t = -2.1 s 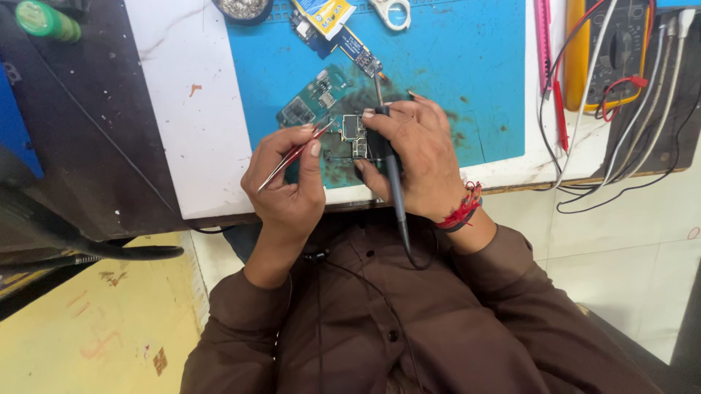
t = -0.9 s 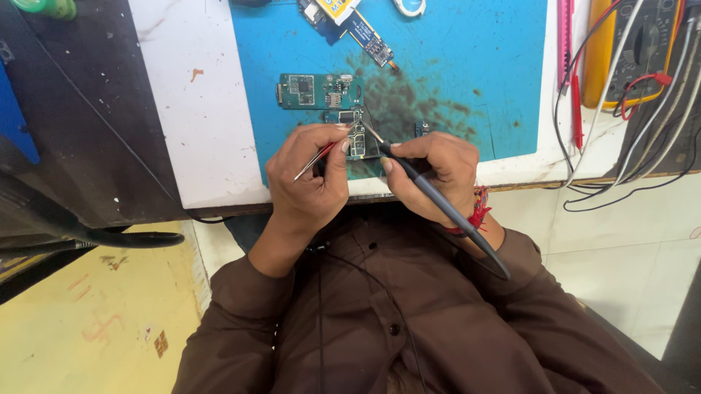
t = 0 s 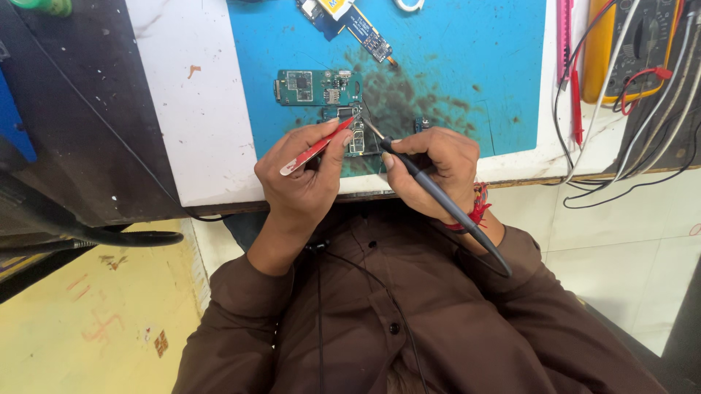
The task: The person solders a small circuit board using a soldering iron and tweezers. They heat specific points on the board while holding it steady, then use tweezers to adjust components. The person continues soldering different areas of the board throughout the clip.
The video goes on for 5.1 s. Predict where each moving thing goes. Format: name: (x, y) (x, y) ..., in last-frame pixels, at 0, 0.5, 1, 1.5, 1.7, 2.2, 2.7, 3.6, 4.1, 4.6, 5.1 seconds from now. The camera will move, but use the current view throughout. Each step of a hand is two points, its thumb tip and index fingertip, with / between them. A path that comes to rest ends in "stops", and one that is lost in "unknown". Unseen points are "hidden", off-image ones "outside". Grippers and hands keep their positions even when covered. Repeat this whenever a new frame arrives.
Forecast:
gray soldering iron: (421, 178) (421, 178) (419, 178) (419, 177) (416, 175) (416, 175) (414, 174) (415, 175) (403, 165) (400, 173) (401, 176)
red-handled tweezers: (318, 147) (319, 145) (318, 143) (316, 144) (314, 143) (312, 141) (312, 140) (313, 140) (308, 141) (294, 147) (268, 129)
left hand: (346, 136)/(335, 124) (347, 131)/(338, 126) (347, 130)/(335, 125) (345, 129)/(333, 124) (342, 127)/(331, 122) (340, 125)/(330, 122) (339, 125)/(329, 121) (342, 124)/(329, 121) (335, 128)/(326, 122) (311, 144)/(306, 129) (292, 120)/(282, 97)
right hand: (388, 157)/(399, 147) (386, 157)/(401, 149) (386, 157)/(399, 148) (386, 156)/(398, 148) (385, 156)/(397, 146) (384, 156)/(394, 144) (381, 155)/(394, 141) (384, 155)/(394, 144) (385, 151)/(383, 123) (373, 150)/(376, 131) (370, 152)/(374, 134)

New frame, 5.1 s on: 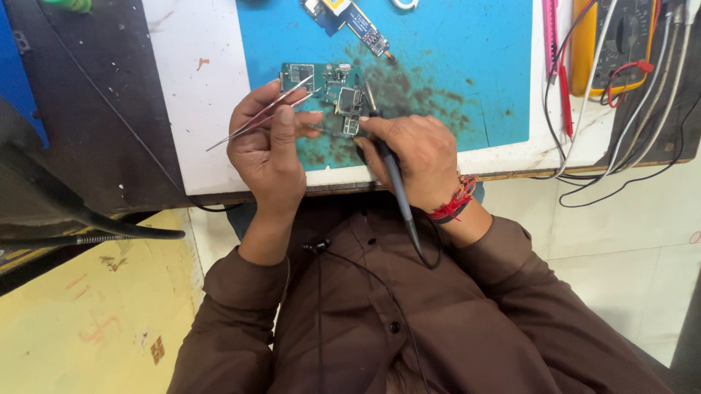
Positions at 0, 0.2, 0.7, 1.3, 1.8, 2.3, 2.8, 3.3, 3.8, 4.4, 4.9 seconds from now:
gray soldering iron: (391, 164) (400, 161) (391, 153) (377, 133) (371, 104) (420, 127) (372, 120) (413, 117) (418, 165) stops
red-handled tweezers: (263, 116) (271, 116) (258, 81) (222, 115) (229, 113) (283, 112) (261, 117) (286, 109) (306, 109) stops
cut-out circuit board with black chip: (349, 113) (349, 113) (353, 107) (352, 97) (348, 90) (348, 111) (343, 104) (343, 98) stops
green rectangular circuit board: (319, 80) (318, 79) (327, 75) (322, 56) (319, 41) stops
left hand: (286, 108)/(277, 86) (295, 112)/(285, 85) (279, 74)/(282, 54) (234, 110)/(234, 86) (243, 106)/(246, 87) (307, 102)/(303, 93) (284, 106)/(281, 94) (317, 100)/(315, 90) (335, 104)/(330, 97) stops
right hand: (362, 141)/(365, 122) (377, 138)/(379, 117) (358, 150)/(368, 105) (345, 130)/(359, 72) (338, 117)/(358, 47) (385, 115)/(405, 65) (332, 134)/(355, 70) (392, 110)/(414, 65) (386, 143)/(399, 136) stops

